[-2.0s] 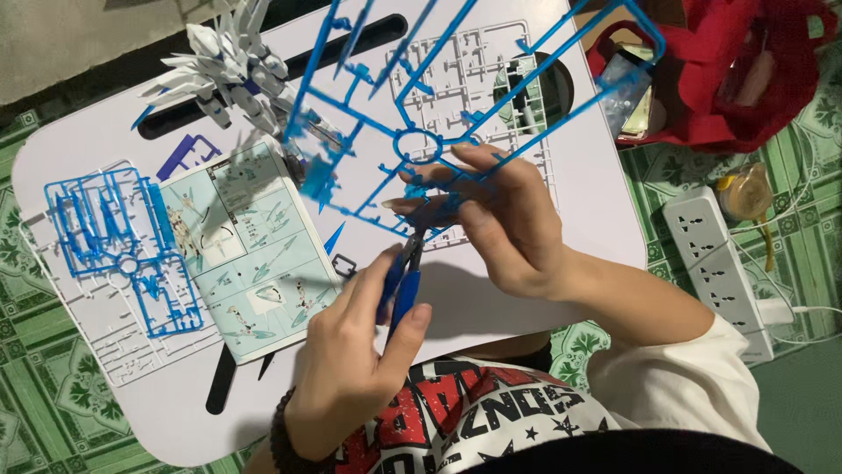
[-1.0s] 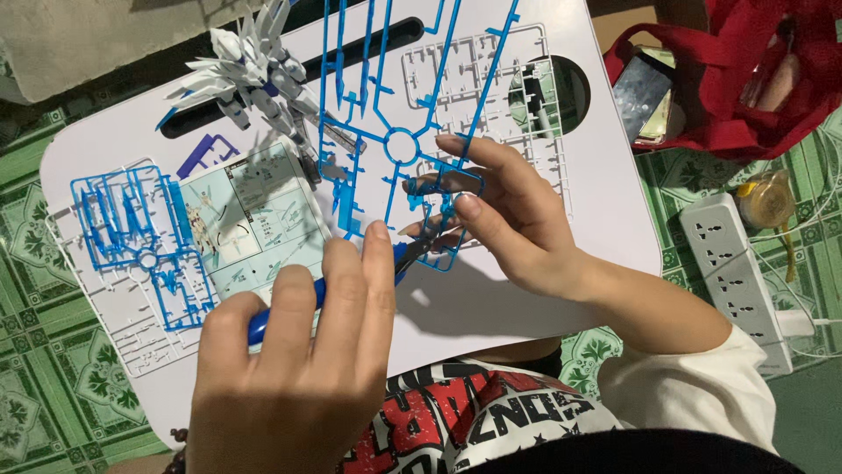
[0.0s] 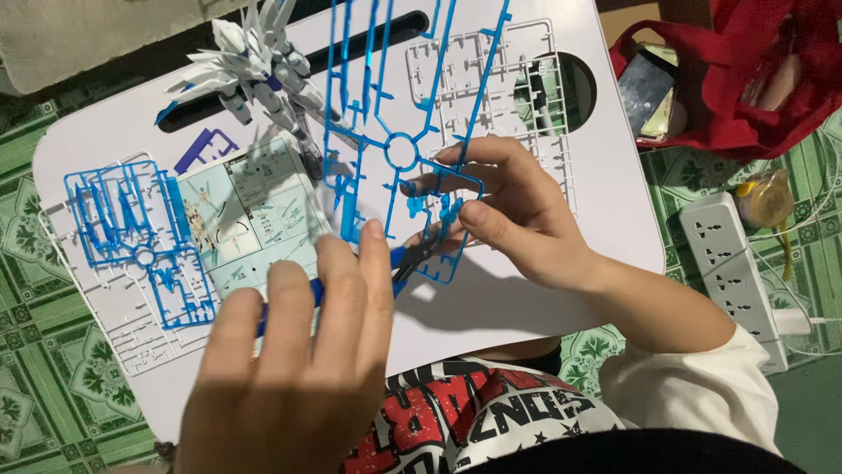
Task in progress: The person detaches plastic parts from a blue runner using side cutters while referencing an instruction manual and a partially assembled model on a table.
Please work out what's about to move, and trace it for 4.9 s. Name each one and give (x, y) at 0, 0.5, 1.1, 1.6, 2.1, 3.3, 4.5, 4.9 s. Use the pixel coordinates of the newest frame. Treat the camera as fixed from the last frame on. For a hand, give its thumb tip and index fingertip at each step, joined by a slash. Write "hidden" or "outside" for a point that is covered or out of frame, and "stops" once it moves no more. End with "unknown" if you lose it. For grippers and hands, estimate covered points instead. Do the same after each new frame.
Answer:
translucent blue plastic runner: (405, 116) (381, 152) (362, 172) (356, 185) (334, 187) (338, 228) (382, 284) (398, 330)
blue-handled side cutters: (362, 282) (327, 266) (346, 268) (352, 280) (347, 270) (350, 277) (326, 291) (297, 318)
left hand: (371, 282)/(374, 229) (330, 237)/(347, 195) (363, 257)/(367, 211) (366, 268)/(370, 222) (344, 268)/(342, 220) (374, 296)/(329, 239) (337, 351)/(311, 237) (364, 354)/(357, 249)
right hand: (466, 207)/(452, 162) (469, 214)/(442, 170) (466, 214)/(435, 173) (465, 219)/(427, 182) (443, 260)/(417, 201) (447, 238)/(417, 192) (438, 249)/(413, 212) (442, 272)/(417, 231)

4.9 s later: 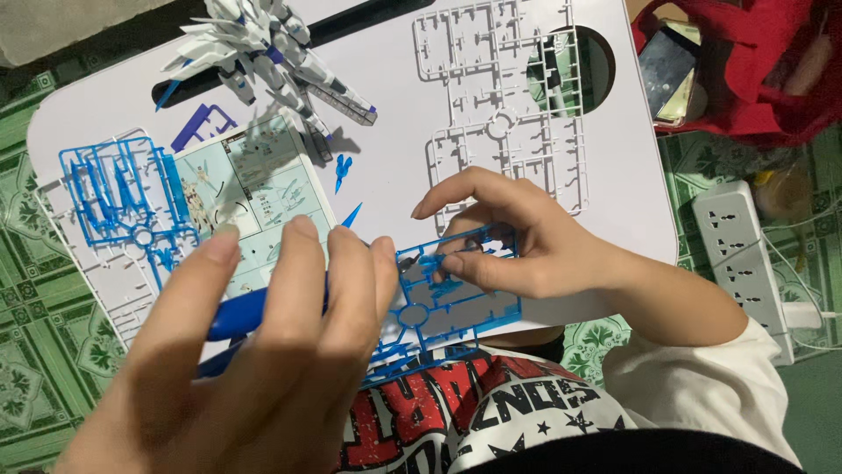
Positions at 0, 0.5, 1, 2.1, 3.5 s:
translucent blue plastic runner: (401, 323) (402, 322) (415, 327) (428, 338) (417, 343)
blue-handled side cutters: (296, 309) (290, 322) (310, 327) (291, 372) (287, 358)
small blue plastic part: (434, 267) (437, 268) (439, 267) (452, 277) (442, 277)
left hand: (366, 347)/(359, 238) (358, 346)/(370, 248) (378, 343)/(397, 253) (384, 337)/(395, 290) (371, 337)/(404, 288)
right hand: (448, 263)/(423, 219) (450, 262)/(425, 218) (455, 264)/(430, 220) (467, 279)/(443, 230) (460, 276)/(431, 224)

